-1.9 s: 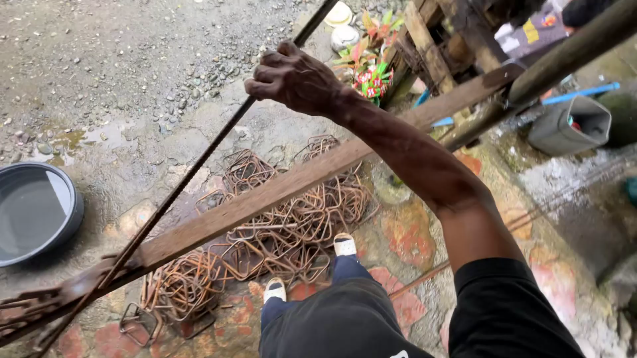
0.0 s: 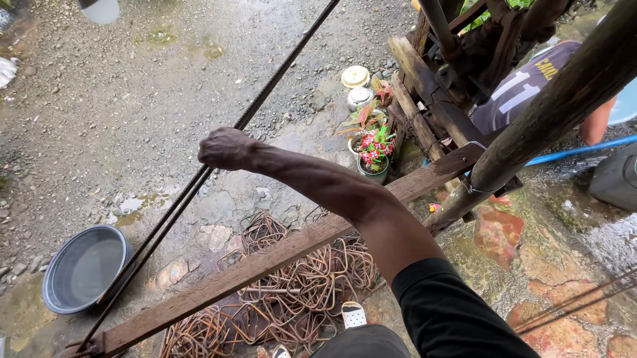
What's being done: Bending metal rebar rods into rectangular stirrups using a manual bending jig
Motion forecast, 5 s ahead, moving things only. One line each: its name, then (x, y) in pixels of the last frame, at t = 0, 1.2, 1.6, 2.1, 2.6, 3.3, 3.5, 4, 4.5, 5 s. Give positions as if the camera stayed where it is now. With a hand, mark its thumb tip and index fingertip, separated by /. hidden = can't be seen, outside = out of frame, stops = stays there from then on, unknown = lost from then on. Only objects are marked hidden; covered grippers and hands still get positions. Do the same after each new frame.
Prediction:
long rusty rebar rod: (204, 179) (207, 179) (208, 180) (200, 192) (181, 225) (182, 231) (182, 228) (189, 220) (196, 227) (196, 226)
shorter straight rebar rod: (229, 136) (237, 136) (238, 137) (246, 135) (236, 157) (246, 153) (249, 150) (247, 153) (260, 156) (259, 157)
hacksaw with bent rebar frame: hidden hidden hidden hidden outside (81, 326) (72, 320) (77, 318) (119, 328) (130, 329)
right hand: (211, 158)/(219, 162) (218, 171)/(221, 164) (219, 170)/(221, 164) (233, 162)/(234, 159) (241, 156)/(249, 149) (262, 135)/(272, 130) (265, 136)/(270, 131) (262, 143)/(269, 144) (271, 149)/(276, 148) (272, 150)/(276, 148)

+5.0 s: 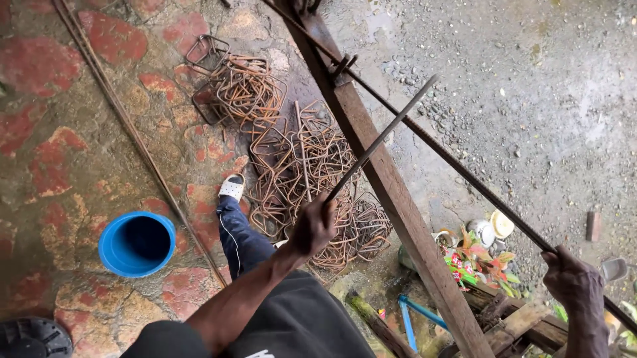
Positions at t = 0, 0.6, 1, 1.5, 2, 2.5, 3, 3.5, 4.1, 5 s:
shorter straight rebar rod: (532, 236) (533, 238) (530, 237) (530, 237) (525, 237) (520, 235) (520, 237) (515, 234) (509, 224) hidden
hacksaw with bent rebar frame: (380, 139) (372, 149) (434, 73) (438, 65) (413, 100) (372, 145) (362, 151) (392, 123) (408, 99) (422, 78)
left hand: (336, 199)/(340, 206) (330, 206)/(330, 209) (387, 140)/(384, 142) (389, 134)/(392, 135) (363, 163)/(368, 159) (332, 197)/(337, 191) (320, 206)/(318, 209) (347, 176)/(352, 175) (365, 152)/(370, 154) (382, 131)/(379, 135)
right hand: (549, 258)/(550, 261) (544, 256)/(548, 258) (540, 255)/(539, 257) (538, 253)/(540, 255) (534, 251)/(534, 254) (537, 251)/(536, 254) (531, 251)/(529, 255) (524, 250)/(526, 256) (534, 253)/(529, 247) unknown

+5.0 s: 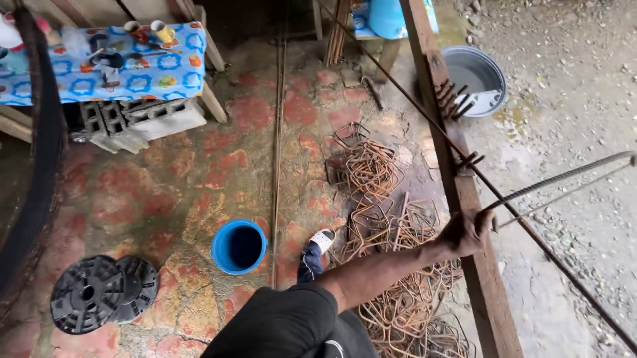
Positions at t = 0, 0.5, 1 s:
left hand: (500, 225)/(495, 231) (478, 214)/(482, 196) (491, 186)/(482, 203)

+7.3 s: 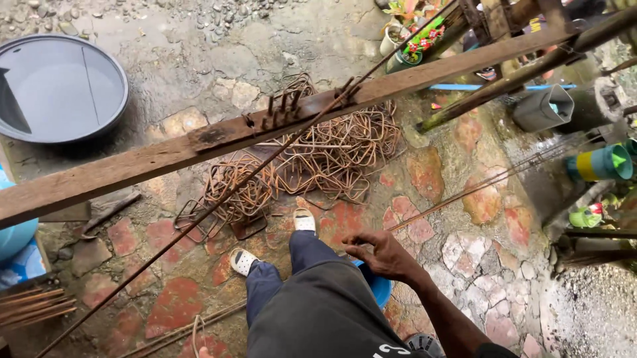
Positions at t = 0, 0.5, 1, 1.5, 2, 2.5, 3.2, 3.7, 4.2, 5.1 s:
long rusty rebar rod: (299, 134) (299, 134) (299, 134) (299, 134) (390, 65) (399, 65) (406, 63) (395, 69) (381, 73) (373, 53)
hacksaw with bent rebar frame: hidden hidden (268, 299) (297, 285) (296, 280) (283, 265) (285, 260) (287, 257) (270, 253) (432, 67)
right hand: (347, 249)/(348, 249) (424, 156)/(421, 144) (469, 1)/outside (449, 8)/outside outside outside (472, 3)/outside outside outside outside

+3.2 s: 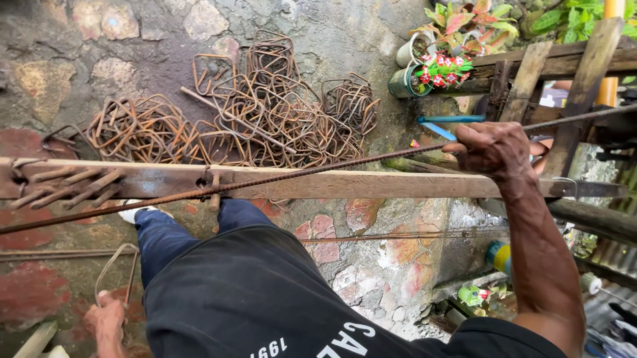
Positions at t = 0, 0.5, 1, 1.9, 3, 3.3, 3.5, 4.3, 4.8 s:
long rusty rebar rod: (328, 167) (305, 173) (285, 170) (295, 137) (282, 104) (291, 112) (293, 121) (289, 112) (288, 113)
hacksaw with bent rebar frame: (117, 274) (120, 273) (73, 285) (283, 268) (319, 205) (319, 208) (316, 211) (325, 193) (323, 227)
left hand: (99, 292)/(107, 313) (105, 292)/(121, 307) (80, 327)/(101, 327) (292, 318)/(306, 292) (329, 263)/(327, 252) (328, 273)/(330, 263) (324, 277)/(326, 270) (338, 252)/(336, 242) (333, 288)/(336, 282)
right hand: (443, 145)/(474, 146) (445, 142)/(473, 147) (442, 135)/(468, 143) (437, 109)/(456, 116) (334, 141)/(355, 134) (336, 148)/(357, 143) (332, 158)/(359, 151) (332, 155)/(356, 148) (333, 161)/(354, 151)

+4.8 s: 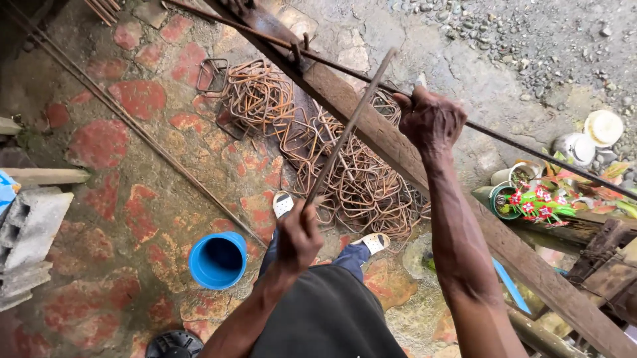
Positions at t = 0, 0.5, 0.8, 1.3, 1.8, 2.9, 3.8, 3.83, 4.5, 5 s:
long rusty rebar rod: (378, 84) (373, 85) (379, 87) (374, 86) (367, 93) (378, 108) (374, 108) (375, 105) (390, 110) (390, 114)
hacksaw with bent rebar frame: (350, 129) (352, 128) (388, 41) (386, 39) (375, 81) (383, 57) (402, 50) (405, 47) (399, 60) (403, 49)
left hand: (318, 199)/(322, 206) (316, 203)/(316, 209) (366, 110)/(365, 120) (350, 122)/(355, 129) (345, 152)/(346, 155) (353, 119)/(355, 115) (364, 110)/(360, 109) (367, 106)/(362, 102) (344, 124)/(342, 131) (352, 113)/(346, 118)
right hand: (395, 95)/(417, 110) (394, 95)/(415, 112) (395, 96)/(416, 112) (390, 99)/(412, 115) (387, 102)/(407, 122) (372, 151)/(403, 130) (368, 143)/(403, 132) (368, 142)/(403, 132) (367, 143)/(402, 130) (373, 150)/(403, 129)

